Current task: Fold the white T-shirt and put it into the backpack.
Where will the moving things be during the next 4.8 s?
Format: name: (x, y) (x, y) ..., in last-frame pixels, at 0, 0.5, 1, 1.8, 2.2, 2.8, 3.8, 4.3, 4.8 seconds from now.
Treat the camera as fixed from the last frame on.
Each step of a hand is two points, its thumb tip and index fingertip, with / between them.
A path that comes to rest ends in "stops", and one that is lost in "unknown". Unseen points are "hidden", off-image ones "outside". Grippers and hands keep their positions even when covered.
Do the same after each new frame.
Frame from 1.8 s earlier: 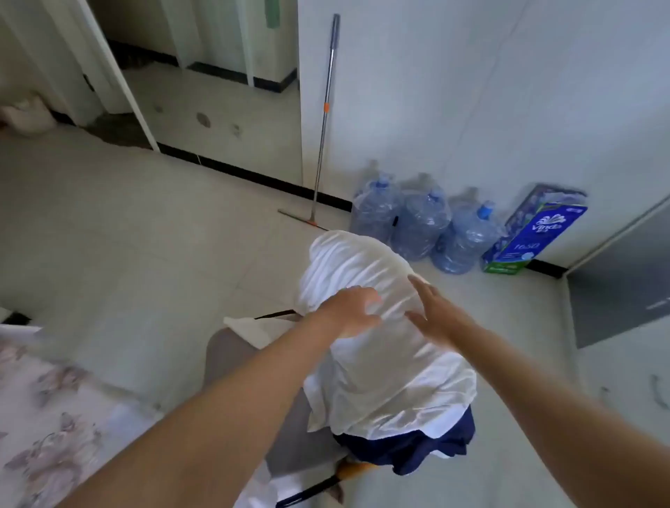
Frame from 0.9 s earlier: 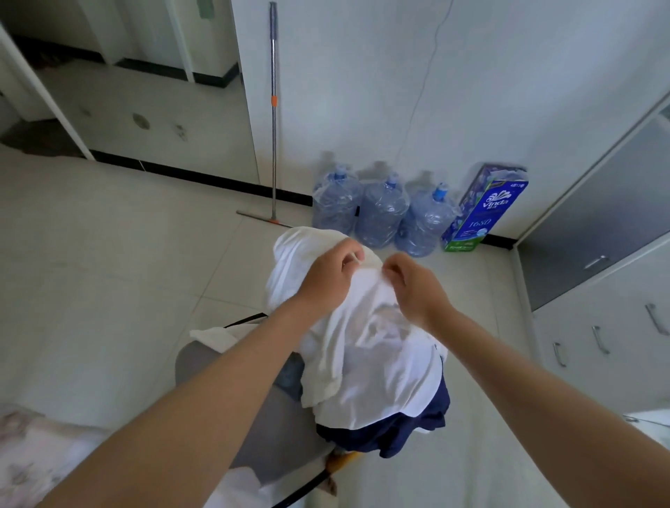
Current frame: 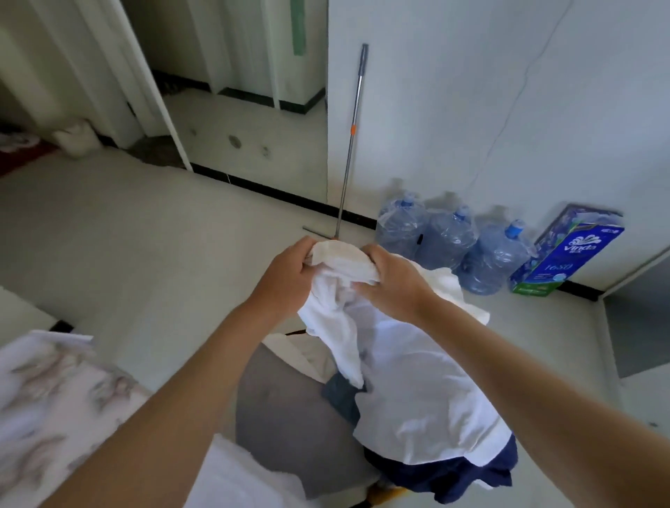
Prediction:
white T-shirt: (343, 299) outside outside outside outside outside outside outside outside
left hand: (307, 263)/(328, 258) outside outside outside outside outside outside outside outside
right hand: (358, 282)/(359, 262) outside outside outside outside outside outside outside outside

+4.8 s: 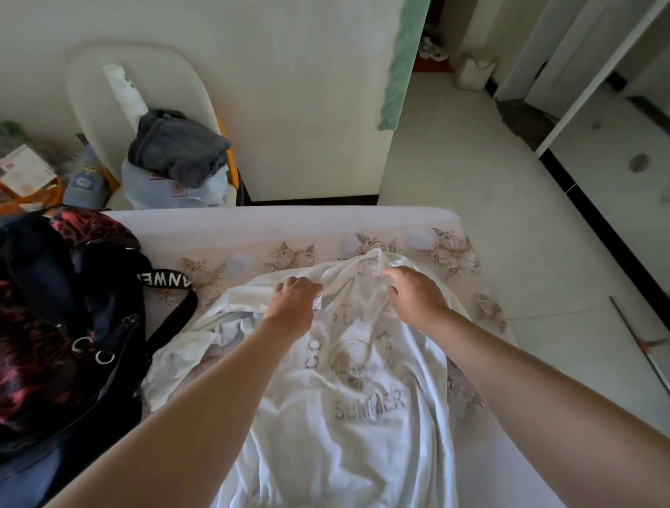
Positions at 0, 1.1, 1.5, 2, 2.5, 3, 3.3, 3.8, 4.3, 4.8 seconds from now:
white T-shirt: (345, 377) (336, 446) outside (324, 382) (336, 342) (351, 337) (341, 328) (343, 316) (337, 322) (336, 312)
left hand: (304, 304)/(322, 285) (155, 237)/(179, 232) outside/(10, 227) (225, 226)/(235, 247) (311, 272)/(301, 226) (364, 299)/(365, 272) (347, 244)/(341, 228) (346, 230)/(345, 220) (279, 259)/(299, 238) (275, 211)/(278, 213)
right hand: (392, 286)/(384, 272) (497, 250)/(484, 243) (567, 277)/(667, 392) (437, 231)/(429, 252) (401, 274)/(399, 242) (467, 264)/(469, 258) (410, 275)/(403, 253) (414, 260)/(419, 242) (371, 258)/(363, 251) (364, 226)/(358, 225)

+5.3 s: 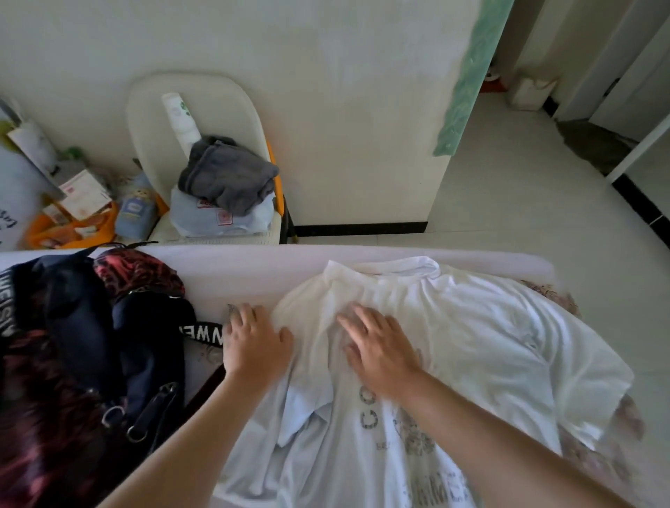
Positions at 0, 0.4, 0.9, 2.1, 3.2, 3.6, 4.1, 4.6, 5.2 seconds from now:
white T-shirt: (408, 393) (400, 402) (395, 448) outside outside (413, 402) (395, 394) (411, 494) (427, 472)
left hand: (277, 336)/(258, 326) (213, 303)/(225, 280) (287, 452)/(291, 400) outside outside (366, 458)/(384, 422) (285, 478)/(325, 429) (364, 469)/(362, 465) (392, 349)/(395, 340)
right hand: (349, 344)/(345, 316) (337, 363)/(339, 320) (381, 486)/(378, 421) outside outside (458, 470)/(425, 410) (411, 492)/(394, 453) (491, 493)/(451, 449) (520, 344)/(516, 359)

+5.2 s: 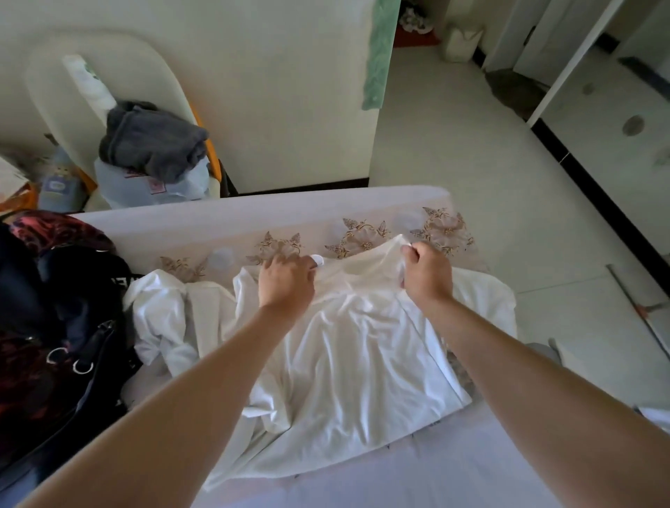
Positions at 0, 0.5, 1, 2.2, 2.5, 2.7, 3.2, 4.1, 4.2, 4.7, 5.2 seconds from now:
white T-shirt: (340, 356) (328, 355) (323, 362) (333, 431) (339, 416) (330, 411) (334, 388) (330, 384) (331, 385) (338, 387) (323, 411)
left hand: (307, 268)/(311, 263) (350, 361)/(363, 346) (312, 433)/(324, 398) (236, 493)/(258, 461) (265, 435)/(268, 433) (177, 361)/(184, 373) (183, 362)/(185, 329) (205, 308)/(212, 305) (204, 318)/(216, 305) (185, 431)/(175, 440) (126, 482)/(129, 486)
right hand: (406, 249)/(405, 262) (422, 362)/(428, 364) (456, 400)/(442, 364) (333, 419)/(319, 409) (315, 368)/(273, 352) (296, 330)/(298, 328) (304, 314)/(311, 287) (361, 285)/(365, 289) (358, 289)/(356, 275) (288, 404)/(283, 370) (284, 484)/(276, 432)

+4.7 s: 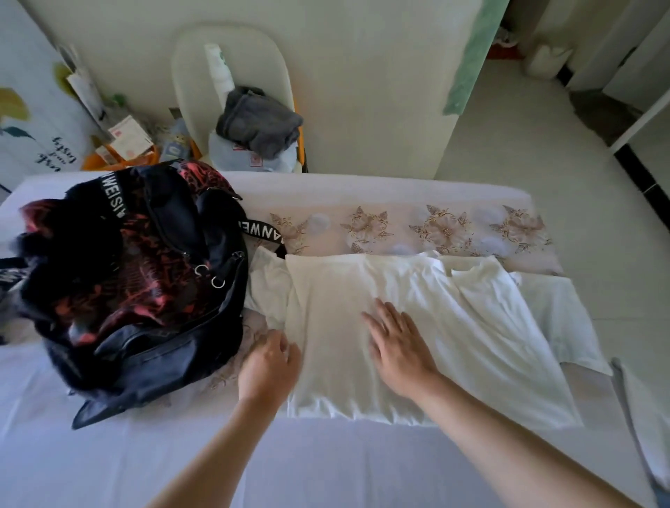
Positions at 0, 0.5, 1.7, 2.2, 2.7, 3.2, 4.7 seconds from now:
white T-shirt: (419, 337) (408, 350) (400, 386) (429, 376) (421, 366) (455, 374) (407, 386)
left hand: (289, 346)/(282, 351) (251, 368)/(252, 372) (458, 342)/(467, 324) (506, 293)/(499, 300) (524, 307)/(525, 305) (582, 318)/(596, 319) (481, 362)/(473, 368)
right hand: (374, 343)/(368, 318) (363, 405)/(358, 365) (525, 373)/(534, 363) (558, 373)/(555, 373) (594, 371)/(593, 356) (623, 397)/(636, 392) (554, 411)/(541, 406)

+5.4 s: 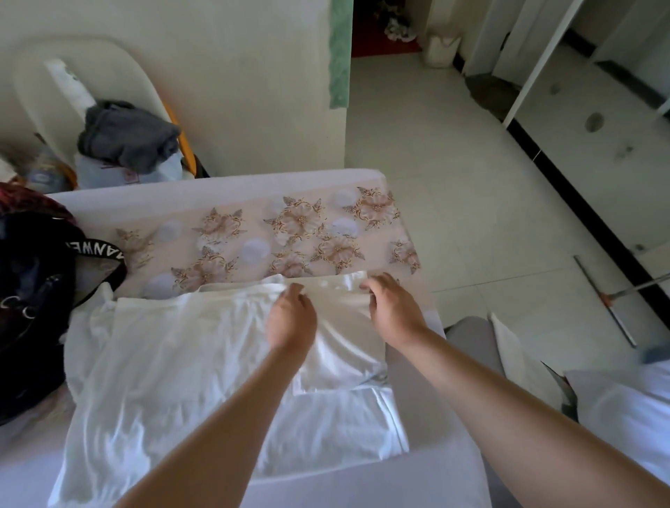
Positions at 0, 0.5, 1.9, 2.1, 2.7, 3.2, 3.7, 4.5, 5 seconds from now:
white T-shirt: (236, 377) (235, 380) (185, 389) (185, 388) (222, 368) (267, 349) (261, 346) (231, 353) (212, 355)
left hand: (298, 295)/(300, 286) (320, 356)/(319, 317) (209, 367)/(228, 342) (241, 412)/(244, 359) (280, 363)/(272, 317) (284, 356)/(283, 317) (103, 379)/(123, 338) (101, 352)/(120, 328) (85, 362)/(97, 350)
right hand: (377, 302)/(364, 288) (348, 349)/(349, 315) (268, 383)/(260, 364) (252, 414)/(262, 358) (320, 327)/(304, 304) (309, 346)/(307, 320) (151, 386)/(146, 366) (158, 340)/(151, 321) (103, 340)/(86, 331)

